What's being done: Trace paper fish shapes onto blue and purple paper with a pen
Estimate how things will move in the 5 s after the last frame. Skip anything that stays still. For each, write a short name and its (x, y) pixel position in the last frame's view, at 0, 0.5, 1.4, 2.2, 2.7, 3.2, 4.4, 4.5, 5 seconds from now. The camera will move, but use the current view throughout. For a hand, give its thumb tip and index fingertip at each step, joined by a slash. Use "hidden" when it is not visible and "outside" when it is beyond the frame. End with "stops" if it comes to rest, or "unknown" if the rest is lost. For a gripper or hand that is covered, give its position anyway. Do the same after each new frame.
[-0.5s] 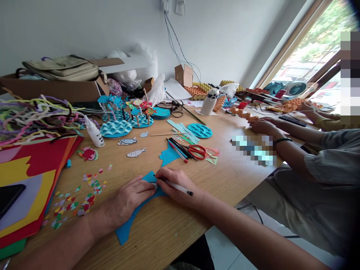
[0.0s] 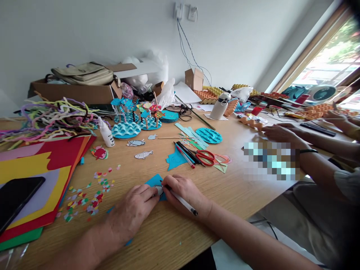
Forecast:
clear pen with black ends: (180, 199) (182, 198) (183, 179) (182, 180) (182, 182) (182, 185) (180, 179) (179, 179) (176, 181)
blue paper sheet with curved cut edge: (152, 185) (137, 194) (141, 191) (140, 192) stops
left hand: (150, 200)/(162, 198) (145, 207)/(161, 193) (143, 208)/(162, 196) (141, 208)/(160, 196) (140, 209)/(161, 196) (140, 209)/(160, 195) stops

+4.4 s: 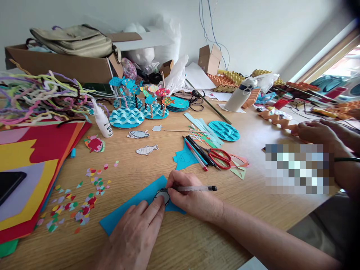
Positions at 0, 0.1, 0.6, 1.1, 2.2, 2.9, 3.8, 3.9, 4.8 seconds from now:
clear pen with black ends: (191, 189) (190, 189) (187, 190) (183, 191) (182, 192) (187, 190) (204, 198) (216, 208) (189, 214)
blue paper sheet with curved cut edge: (141, 198) (140, 198) (140, 198) (140, 198) (139, 200) (139, 200) (140, 221) (140, 221) (134, 222)
small white paper fish with black outline: (163, 197) (162, 196) (161, 197) (160, 197) (158, 198) (160, 198) (162, 201) (162, 201) (156, 204)
left hand: (142, 220)/(166, 202) (142, 220)/(165, 201) (142, 222)/(165, 203) (142, 225)/(163, 204) (138, 229)/(164, 207) (141, 229)/(164, 207) (155, 193)/(161, 202) stops
right hand: (171, 190)/(171, 193) (171, 191)/(172, 193) (168, 193)/(166, 195) (168, 195)/(164, 197) (166, 198)/(162, 199) (166, 195)/(163, 196) (179, 190)/(180, 192) (185, 196)/(186, 201) (165, 206)/(163, 208)

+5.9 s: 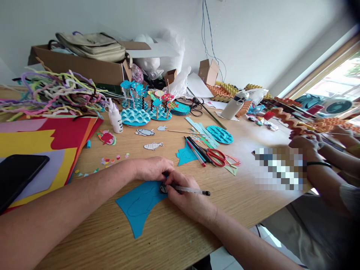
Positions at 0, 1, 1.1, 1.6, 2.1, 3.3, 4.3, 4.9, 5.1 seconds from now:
clear pen with black ends: (187, 189) (187, 192) (187, 192) (188, 194) (188, 194) (211, 187) (187, 186) (188, 194) (188, 193)
blue paper sheet with curved cut edge: (146, 201) (145, 200) (145, 201) (145, 200) (145, 200) (147, 200) (155, 202) (157, 198) (155, 199)
small white paper fish with black outline: (163, 189) (162, 188) (163, 188) (162, 187) (162, 187) (167, 187) (171, 185) (175, 184) (174, 183)
left hand: (163, 180)/(165, 185) (164, 181)/(168, 185) (165, 181)/(169, 185) (165, 181)/(169, 184) (165, 181)/(168, 184) (165, 180)/(170, 185) (160, 191)/(163, 184) (160, 181)/(168, 181) (159, 184)/(167, 179)
right hand: (169, 188)/(167, 189) (168, 191)/(166, 193) (168, 192)/(166, 194) (169, 193)/(167, 195) (169, 194)/(168, 195) (185, 177)/(186, 180) (178, 184)/(170, 178) stops

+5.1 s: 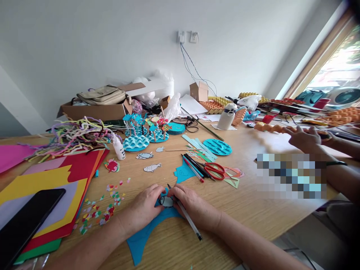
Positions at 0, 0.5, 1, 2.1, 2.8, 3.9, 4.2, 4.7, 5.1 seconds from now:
clear pen with black ends: (186, 213) (184, 211) (186, 211) (193, 187) (193, 198) (183, 215) (183, 214) (185, 216) (188, 217)
blue paper sheet with curved cut edge: (154, 221) (152, 222) (153, 222) (157, 208) (156, 212) stops
small white paper fish with black outline: (167, 202) (167, 202) (168, 201) (161, 148) (158, 150) stops
left hand: (158, 205)/(166, 200) (161, 203)/(166, 199) (164, 203)/(167, 200) (163, 146)/(162, 143) (143, 220)/(148, 232) (149, 229)/(158, 230) (149, 227)/(158, 229) (146, 227)/(156, 231) (145, 226)/(157, 230)
right hand: (178, 204)/(168, 201) (178, 203)/(169, 196) (179, 203)/(173, 197) (182, 177)/(178, 176) (177, 199)/(177, 200) (169, 212)/(166, 212) (168, 211)/(166, 212) (171, 213)/(168, 213) (174, 216)/(172, 218)

